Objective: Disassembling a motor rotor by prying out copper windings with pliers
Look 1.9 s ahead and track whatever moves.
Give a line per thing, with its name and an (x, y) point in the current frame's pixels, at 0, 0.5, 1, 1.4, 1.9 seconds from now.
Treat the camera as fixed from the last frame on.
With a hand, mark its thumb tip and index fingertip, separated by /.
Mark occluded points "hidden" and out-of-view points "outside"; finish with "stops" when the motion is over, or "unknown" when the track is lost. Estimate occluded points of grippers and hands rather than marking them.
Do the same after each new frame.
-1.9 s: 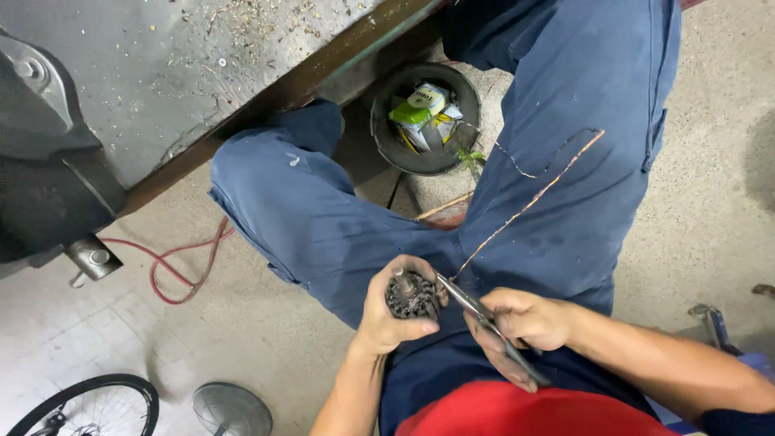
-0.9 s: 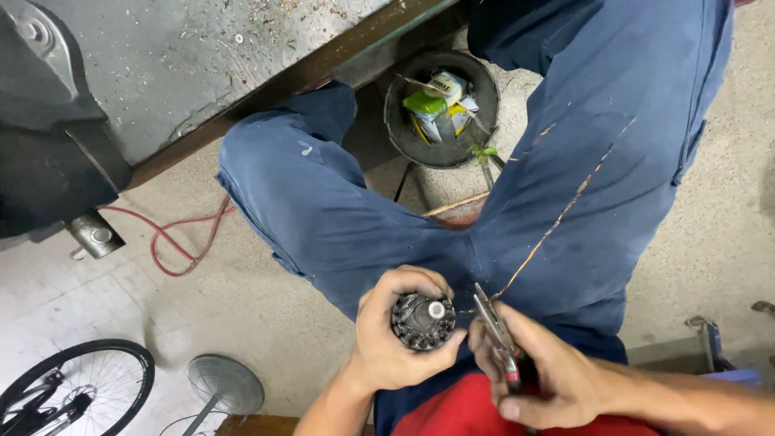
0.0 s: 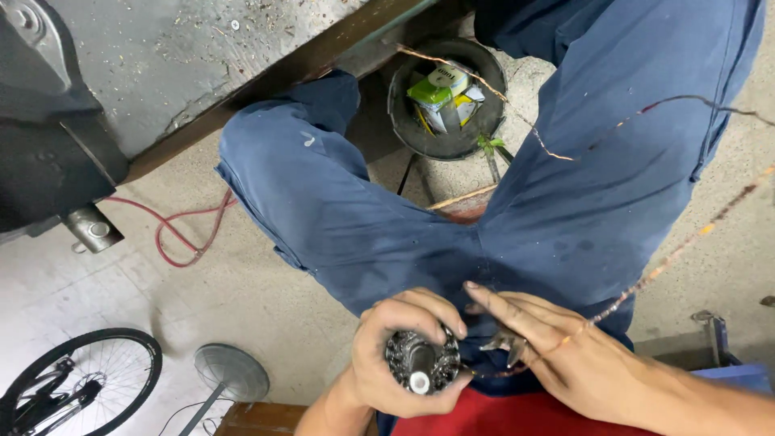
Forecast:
metal motor rotor: (423, 360) (431, 373) (439, 328) (448, 320) (419, 337)
needle-nose pliers: (509, 345) (500, 361) (492, 317) (502, 340) (647, 290)
long copper wire strand: (678, 252) (670, 379) (593, 196) (487, 243) (555, 209)
left hand: (472, 378)/(438, 335) (481, 392)/(448, 357) (496, 348)/(446, 303) (478, 358)/(467, 294) (443, 360)/(436, 321)
right hand: (507, 345)/(472, 286) (502, 352)/(470, 296) (525, 319)/(491, 274) (503, 364)/(515, 377) (608, 323)/(609, 341)

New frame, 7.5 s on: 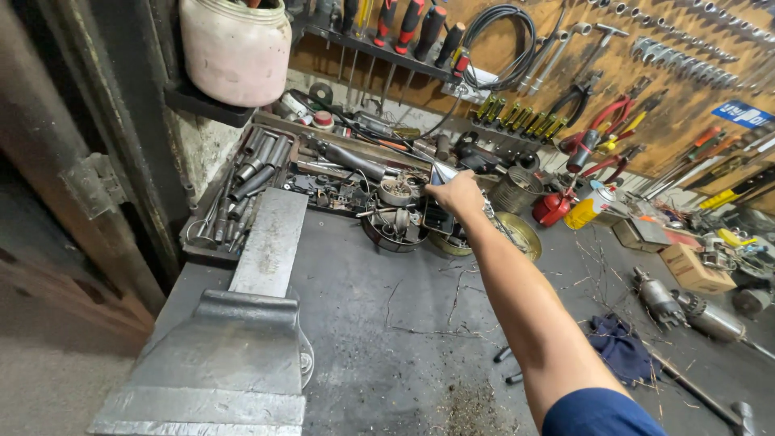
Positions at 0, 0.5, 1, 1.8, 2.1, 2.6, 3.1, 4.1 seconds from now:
smartphone: (443, 177) (442, 199) (437, 204) (437, 204) (437, 204) hidden hidden hidden
right hand: (416, 185)/(460, 182) (431, 184)/(469, 181) outside outside outside outside outside outside

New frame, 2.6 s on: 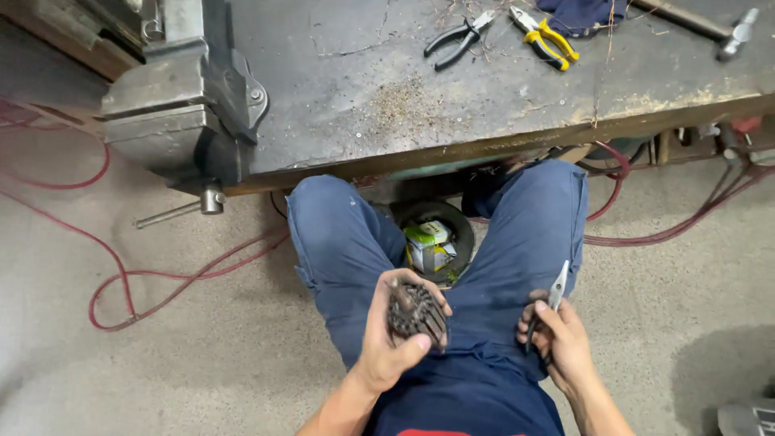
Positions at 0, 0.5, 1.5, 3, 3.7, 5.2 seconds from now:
metal motor rotor: (414, 311) (442, 363) (426, 303) (430, 264) (438, 274) (418, 284)
needle-nose pliers: (553, 299) (518, 368) (488, 295) (456, 317) (459, 331) (467, 322)
left hand: (427, 335)/(419, 285) (460, 385)/(449, 329) (456, 321)/(433, 283) (439, 260)/(450, 265) (450, 261)/(448, 262) (400, 259)/(426, 265)
right hand: (538, 305)/(532, 298) (479, 385)/(485, 351) (471, 309)/(471, 312) (462, 326)/(432, 345) (461, 354)/(472, 353) (461, 331)/(470, 344)

